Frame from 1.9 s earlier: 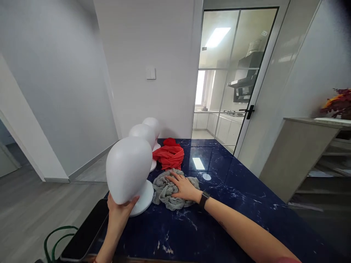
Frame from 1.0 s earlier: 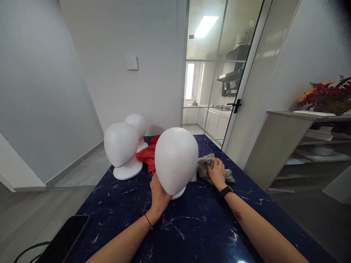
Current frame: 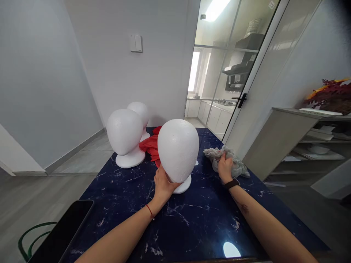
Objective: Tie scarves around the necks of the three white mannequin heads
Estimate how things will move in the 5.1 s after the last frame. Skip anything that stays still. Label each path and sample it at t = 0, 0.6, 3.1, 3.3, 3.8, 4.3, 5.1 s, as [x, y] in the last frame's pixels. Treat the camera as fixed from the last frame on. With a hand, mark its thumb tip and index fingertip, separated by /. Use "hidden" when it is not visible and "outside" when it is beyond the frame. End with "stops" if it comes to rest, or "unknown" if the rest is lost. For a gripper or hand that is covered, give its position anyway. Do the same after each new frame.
gray scarf: [227, 161] [221, 165] [196, 186] [196, 187] [180, 200] [188, 198] [204, 209]
left hand: [181, 181]/[165, 162] [177, 176]/[164, 160] [184, 200]/[188, 196] [183, 201]/[186, 196] unknown
right hand: [223, 153]/[220, 154] [200, 159]/[199, 163] [180, 202]/[181, 206] [180, 202]/[181, 205] [178, 204]/[177, 195] [200, 200]/[198, 195] [290, 217]/[261, 214]

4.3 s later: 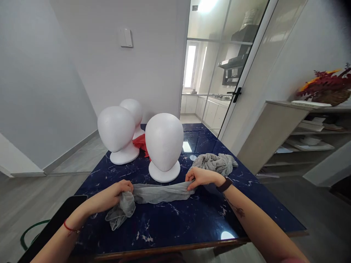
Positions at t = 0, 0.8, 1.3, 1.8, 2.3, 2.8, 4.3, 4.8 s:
gray scarf: [178, 190] [188, 198] [216, 89] [183, 99] [203, 164] [198, 167] [177, 182] [175, 184]
right hand: [189, 191]/[188, 187] [261, 200]/[240, 200] unknown

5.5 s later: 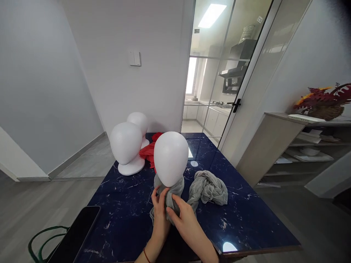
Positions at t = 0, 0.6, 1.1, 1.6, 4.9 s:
gray scarf: [184, 195] [193, 214] [241, 145] [168, 150] [172, 194]
left hand: [171, 202]/[169, 190] [172, 197]/[171, 189] [169, 197]/[170, 190] stops
right hand: [169, 209]/[166, 197] [227, 251]/[218, 234] unknown

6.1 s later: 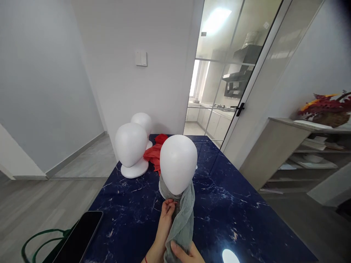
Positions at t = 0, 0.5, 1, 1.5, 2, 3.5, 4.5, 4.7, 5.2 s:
gray scarf: [184, 213] [184, 216] [180, 220] [178, 221] [176, 220] [169, 212] [169, 210] [169, 210] [180, 212]
left hand: [174, 203]/[172, 201] [174, 208]/[161, 199] [161, 204]/[164, 204] [163, 201]/[167, 203] [165, 202]/[169, 207] [168, 217]/[167, 234] [152, 204]/[154, 205] [155, 203]/[162, 206] [173, 214]/[179, 200]

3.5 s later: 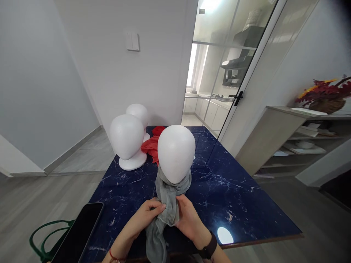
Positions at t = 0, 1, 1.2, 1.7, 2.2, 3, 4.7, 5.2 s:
gray scarf: [168, 200] [168, 198] [168, 199] [178, 199] [178, 199] [175, 194] [173, 190] [172, 190]
left hand: [167, 205]/[167, 220] [150, 193]/[153, 195] [154, 193]/[161, 195] [172, 202]/[178, 188] [164, 200]/[178, 191] [172, 193]/[177, 191] [171, 192]/[171, 194] [166, 199]/[165, 200]
right hand: [174, 195]/[166, 200] [174, 212]/[173, 200] [171, 213]/[171, 203] unknown

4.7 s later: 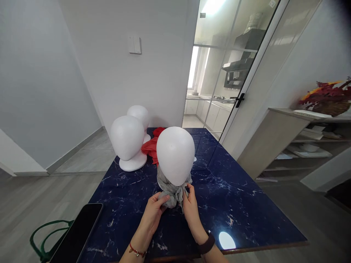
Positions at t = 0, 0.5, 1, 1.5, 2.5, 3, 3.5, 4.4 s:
gray scarf: [173, 192] [171, 193] [170, 194] [170, 194] [172, 196] [172, 204] [173, 204] [174, 206]
left hand: [170, 195]/[170, 196] [165, 201]/[165, 202] [167, 202]/[166, 205] [165, 198]/[161, 198] [166, 200]/[168, 203] [167, 198]/[166, 205] [170, 193]/[171, 197] [172, 197]/[171, 199]

